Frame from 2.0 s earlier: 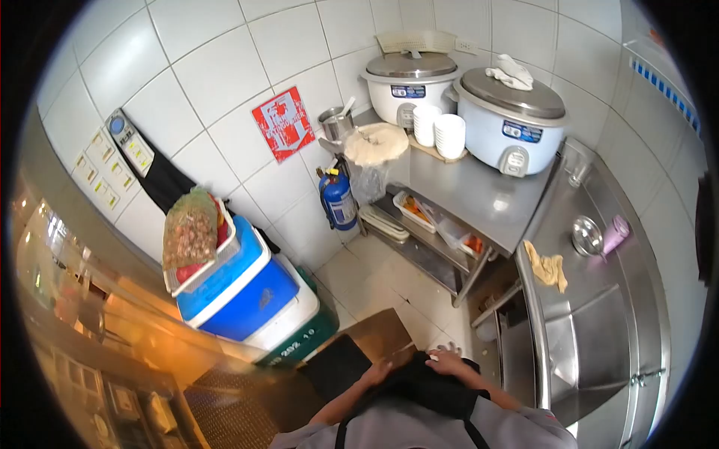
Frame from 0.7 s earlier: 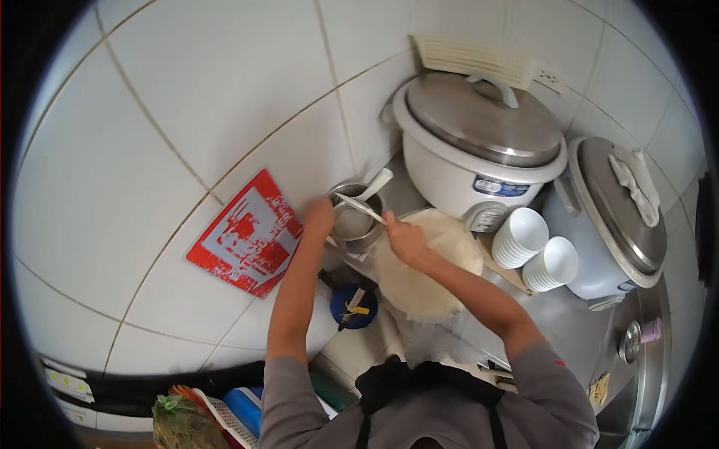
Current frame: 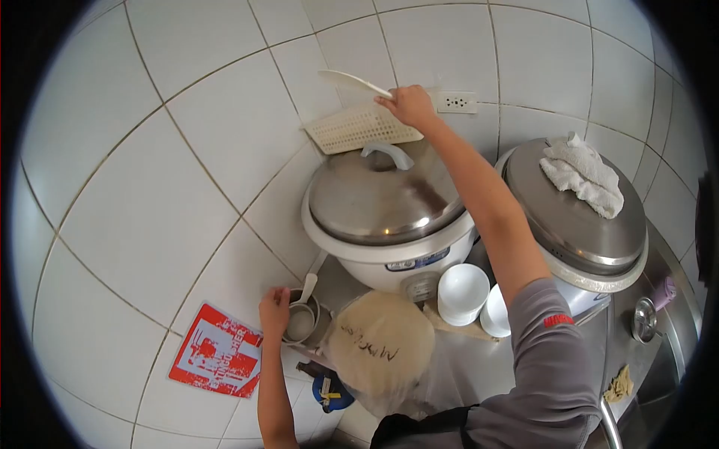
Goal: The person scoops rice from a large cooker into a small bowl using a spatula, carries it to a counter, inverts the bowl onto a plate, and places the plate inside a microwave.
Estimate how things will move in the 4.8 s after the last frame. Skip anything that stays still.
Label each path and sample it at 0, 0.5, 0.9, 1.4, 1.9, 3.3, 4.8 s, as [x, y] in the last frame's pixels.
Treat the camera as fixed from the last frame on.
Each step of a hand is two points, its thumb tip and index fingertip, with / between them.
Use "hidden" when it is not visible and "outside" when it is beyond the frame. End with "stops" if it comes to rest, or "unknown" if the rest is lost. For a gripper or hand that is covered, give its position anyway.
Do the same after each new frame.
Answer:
white plastic rice spatula: [359, 83] [340, 59] [314, 50] hidden hidden [657, 286] [567, 82]
cream perforated plastic basket: [362, 127] [370, 116] [373, 113] [568, 283] [594, 416] [595, 368] [595, 368]
steel rice cooker lid with handle: [384, 191] [384, 191] [384, 191] [384, 191] [384, 191] [384, 191] [563, 163]
small metal bowl: hidden hidden hidden hidden hidden [298, 321] [272, 301]
left hand: [287, 291]/[284, 292] [330, 129]/[350, 140] [332, 120]/[351, 120] [441, 340]/[515, 310] [547, 437]/[563, 434] [286, 313]/[285, 312] [267, 314]/[260, 298]
right hand: [380, 102]/[393, 102] [366, 71]/[373, 73] [354, 58]/[374, 64] unknown

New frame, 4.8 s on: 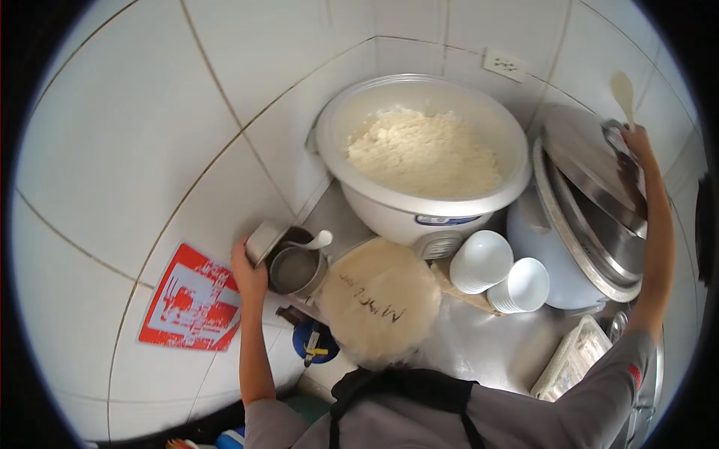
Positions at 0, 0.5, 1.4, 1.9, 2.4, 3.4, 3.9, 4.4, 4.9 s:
white plastic rice spatula: [625, 99] [616, 114] [304, 197] [374, 118] [415, 111] [415, 146] [432, 107] [431, 104] [434, 120]
small metal bowl: [266, 241] [257, 225] [255, 221] [287, 220] [295, 209] stops
left hand: [259, 257]/[252, 238] [254, 242]/[240, 220] [239, 225]/[231, 200] [277, 239]/[275, 215] [283, 224]/[280, 203] [280, 218]/[276, 205] stops
right hand: [621, 125]/[623, 133] [614, 134]/[619, 143] [347, 214]/[331, 191] [423, 158]/[429, 147] [426, 111]/[418, 107] [426, 142]/[419, 139] [438, 105]/[438, 101] [438, 101]/[436, 98] [441, 114]/[443, 111]

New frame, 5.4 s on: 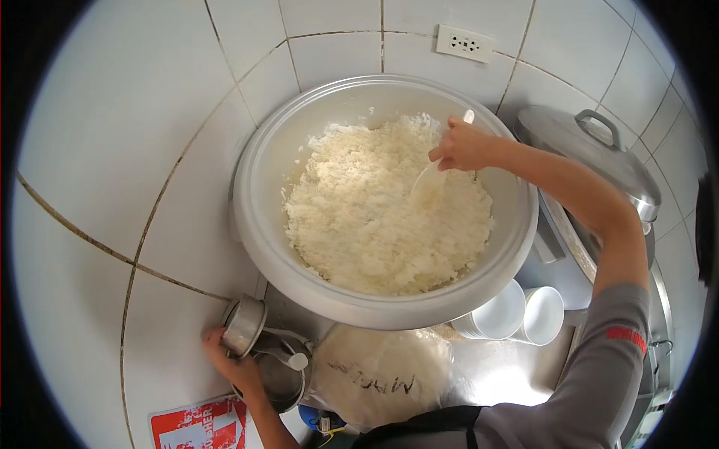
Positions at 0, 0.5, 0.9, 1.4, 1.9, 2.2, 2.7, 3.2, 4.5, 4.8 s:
white plastic rice spatula: [433, 176] [435, 212] [389, 175] [332, 131] [338, 156] [344, 174] [378, 235] [415, 189] [450, 149] [430, 116]
left hand: [235, 346]/[222, 330] [237, 342]/[223, 329] [236, 339]/[222, 329] [243, 336]/[223, 327] [242, 334]/[224, 326] [243, 333]/[226, 326] [244, 331]/[226, 324] [241, 330]/[225, 324] [235, 332]/[220, 324] [235, 335]/[219, 325]
right hand: [442, 170]/[443, 163] [448, 212]/[449, 203] [406, 167]/[409, 166] [337, 126]/[332, 125] [348, 155]/[343, 143] [346, 173]/[355, 165] [383, 229]/[388, 218] [422, 187]/[432, 172] [459, 140]/[465, 134] [440, 119]/[447, 115]

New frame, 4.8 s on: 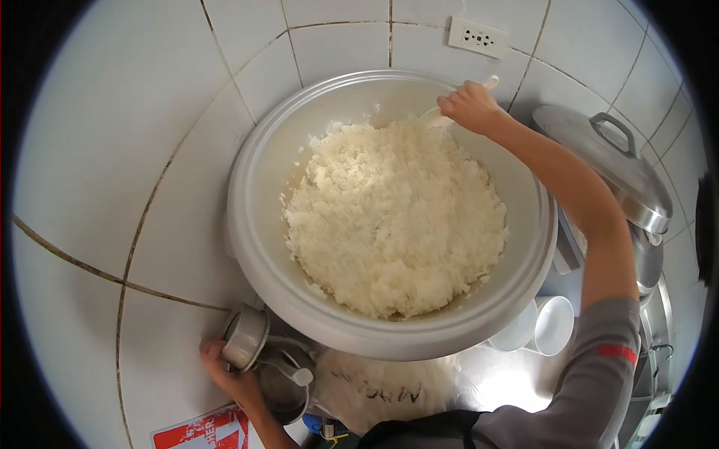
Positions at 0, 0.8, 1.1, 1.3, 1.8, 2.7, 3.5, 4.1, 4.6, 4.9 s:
white plastic rice spatula: [442, 114] [454, 191] [428, 217] [403, 119] [311, 201] [346, 251] [391, 204] [430, 242] [431, 263] [415, 269]
small metal bowl: [245, 338] [240, 340] [241, 341] [243, 340] [243, 339] [241, 337] [239, 335] [241, 336] [228, 352] [202, 355]
left hand: [236, 351]/[219, 341] [236, 351]/[217, 345] [236, 350]/[217, 346] [240, 348]/[221, 346] [243, 347]/[220, 344] [239, 343]/[222, 340] [234, 345]/[217, 340] [235, 344]/[218, 340] [227, 360]/[205, 368] [199, 370]/[158, 377]
right hand: [452, 119]/[460, 114] [458, 197]/[476, 182] [436, 212]/[449, 195] [404, 127]/[415, 116] [318, 200]/[326, 182] [355, 247]/[362, 226] [399, 214]/[415, 194] [439, 241]/[454, 218] [433, 271]/[445, 265] [420, 273]/[426, 270]

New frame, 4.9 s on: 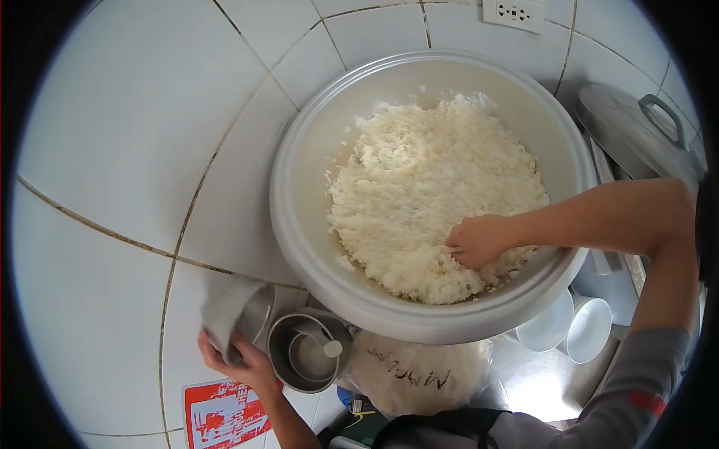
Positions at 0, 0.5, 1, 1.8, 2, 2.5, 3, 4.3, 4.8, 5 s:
white plastic rice spatula: [452, 251] [451, 128] [380, 119] [446, 172] [438, 204] [478, 239] [475, 237] [419, 82] [351, 66] [341, 72]
small metal bowl: [238, 318] [320, 165] [366, 145] [326, 130] [327, 130] [329, 133] [330, 132] [325, 132] [333, 123] [333, 125]
left hand: [233, 330]/[194, 333] [307, 181]/[283, 154] [356, 165]/[340, 128] [320, 146]/[303, 119] [322, 144]/[306, 119] [323, 147]/[307, 124] [324, 148]/[305, 122] [321, 144]/[299, 122] [328, 141]/[310, 114] [329, 143]/[300, 111]
right hand: [456, 255]/[464, 254] [468, 131]/[473, 140] [423, 106]/[424, 99] [456, 179]/[472, 172] [454, 210]/[469, 199] [487, 234]/[501, 216] [476, 245]/[491, 240] [414, 94]/[435, 106] [387, 85]/[389, 70] [372, 79]/[383, 72]

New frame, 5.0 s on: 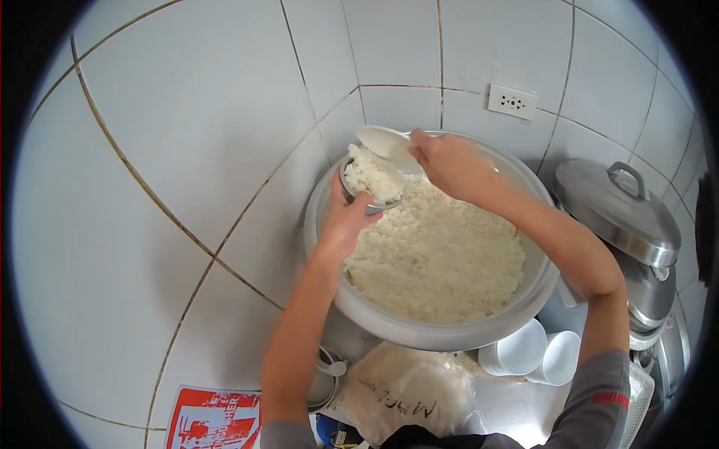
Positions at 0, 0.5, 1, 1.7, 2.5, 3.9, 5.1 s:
white plastic rice spatula: [393, 145] [423, 162] [442, 152] [410, 241] [413, 283] [409, 136] [497, 226]
small metal bowl: [372, 182] [382, 192] [389, 193] [368, 185] [374, 188] [378, 180] [358, 186]
left hand: [369, 195]/[346, 166] [374, 205]/[356, 172] [376, 207]/[358, 173] [363, 197]/[347, 171] [367, 199]/[358, 179] [369, 195]/[350, 166] [355, 194]/[342, 172]
right hand: [415, 155]/[421, 151] [446, 169]/[449, 170] [460, 155]/[465, 156] [425, 246]/[423, 233] [430, 281]/[417, 279] [447, 167]/[419, 137] [500, 223]/[494, 220]

